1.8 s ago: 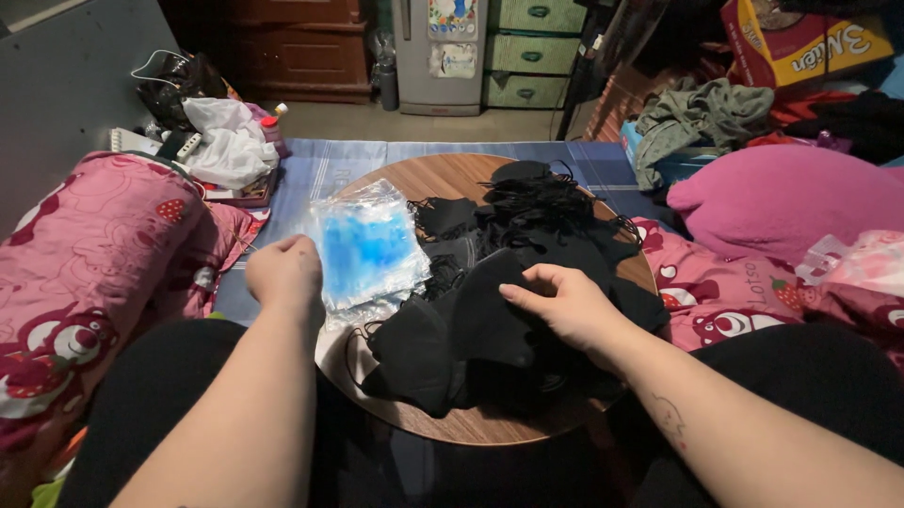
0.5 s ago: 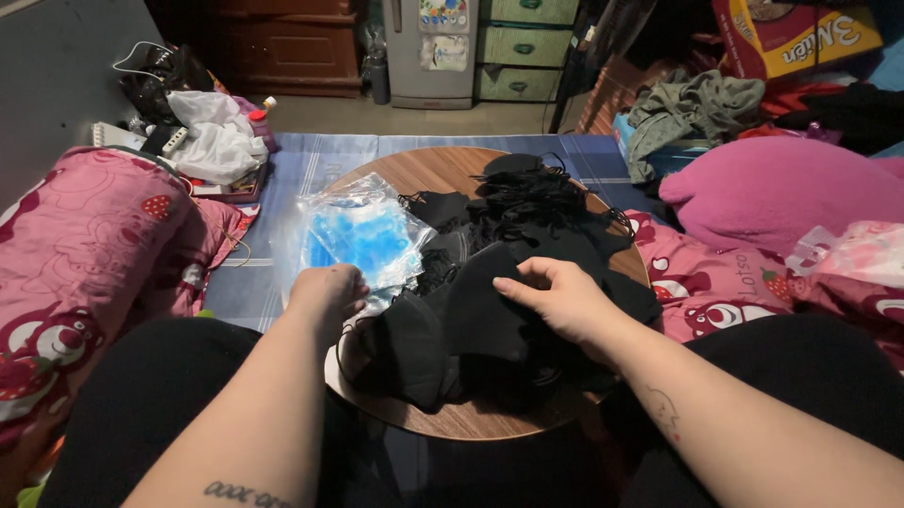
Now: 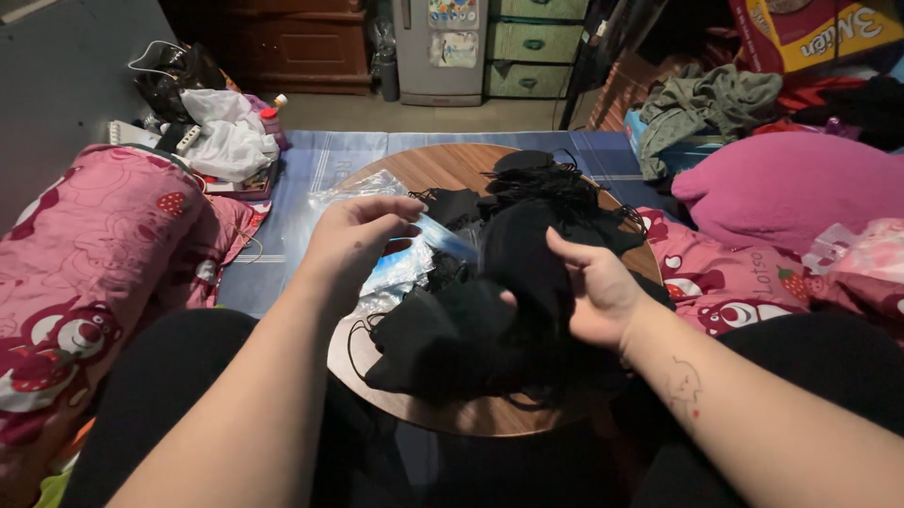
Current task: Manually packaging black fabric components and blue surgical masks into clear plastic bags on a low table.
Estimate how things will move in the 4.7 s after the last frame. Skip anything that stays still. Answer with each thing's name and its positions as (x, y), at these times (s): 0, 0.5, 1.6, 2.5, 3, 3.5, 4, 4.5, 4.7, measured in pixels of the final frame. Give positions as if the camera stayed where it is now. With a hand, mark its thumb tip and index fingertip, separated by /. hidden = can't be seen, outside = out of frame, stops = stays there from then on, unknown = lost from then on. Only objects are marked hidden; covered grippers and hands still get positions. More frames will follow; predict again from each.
black fabric masks (small stack): (525, 271) (518, 271) (517, 263) (505, 273) (502, 278) (495, 296) stops
clear plastic bag: (438, 237) (454, 229) (460, 234) (460, 238) (470, 239) (477, 248) (490, 228) (484, 235) (479, 246)
left hand: (407, 225)/(421, 205) (416, 233)/(427, 214) (445, 249)/(431, 220) (440, 243)/(428, 218) (419, 241)/(419, 240) (364, 256)/(366, 262) (371, 211)/(404, 239) (456, 272)/(421, 237) (437, 255)/(414, 232)
right hand: (539, 232)/(512, 251) (536, 235)/(521, 241) (536, 235)/(524, 239) (526, 244)/(517, 250) (519, 248)/(518, 260) (507, 267)/(518, 278) (521, 257)/(530, 267) (517, 257)/(528, 272) (514, 263)/(522, 275)

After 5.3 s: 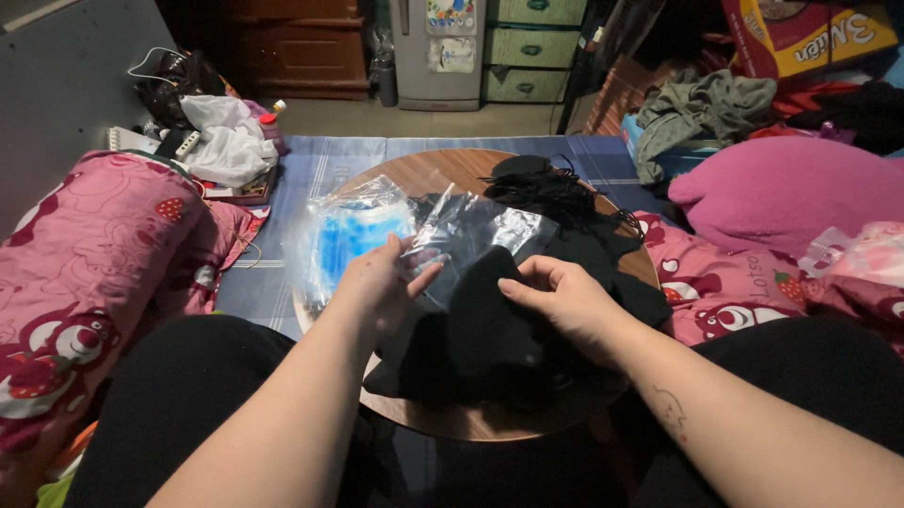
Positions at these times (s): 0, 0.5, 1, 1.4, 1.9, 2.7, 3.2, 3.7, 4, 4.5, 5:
black fabric masks (small stack): (493, 308) (496, 303) (506, 350) (509, 358) (508, 364) (516, 324) (526, 323) (534, 318) (537, 320) (517, 292) (525, 296)
clear plastic bag: (473, 243) (406, 194) (464, 265) (475, 262) (471, 258) (477, 259) (486, 258) (484, 266) (488, 273) (506, 283) (525, 288)
left hand: (393, 230)/(416, 237) (387, 201)/(399, 205) (469, 281)/(477, 278) (469, 280)/(477, 277) (479, 278)/(490, 269) (492, 286)/(506, 266) (512, 282)/(528, 263) (515, 278)/(525, 258) (547, 294)/(555, 264) (599, 318)/(605, 284) (492, 274)/(475, 281)
right hand: (497, 287)/(505, 287) (507, 286)/(510, 273) (494, 341)/(480, 270) (497, 347)/(483, 281) (492, 339)/(489, 301) (518, 269)/(515, 280) (516, 273)/(520, 283) (526, 261)/(530, 265) (537, 268)/(535, 262) (554, 259)/(542, 263) (529, 282)/(534, 256)

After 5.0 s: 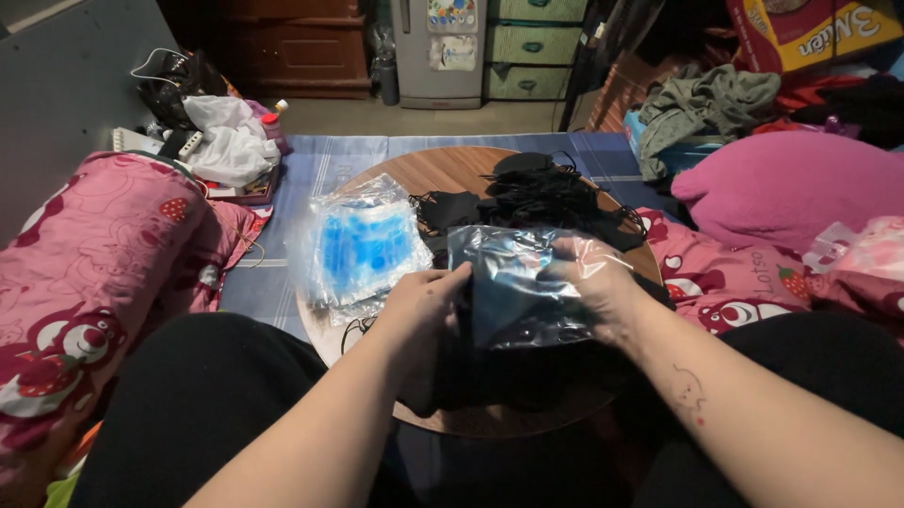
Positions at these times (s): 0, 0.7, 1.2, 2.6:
black fabric masks (small stack): (525, 294) (516, 302) (505, 287) (526, 286)
clear plastic bag: (525, 285) (516, 288) (508, 271) (525, 277)
left hand: (492, 271)/(475, 278) (491, 260)/(486, 276) (464, 246)/(465, 264) (511, 290)/(492, 283)
right hand: (530, 280)/(535, 253) (555, 263)/(552, 245) (564, 274)/(555, 267) (555, 210)/(555, 230)

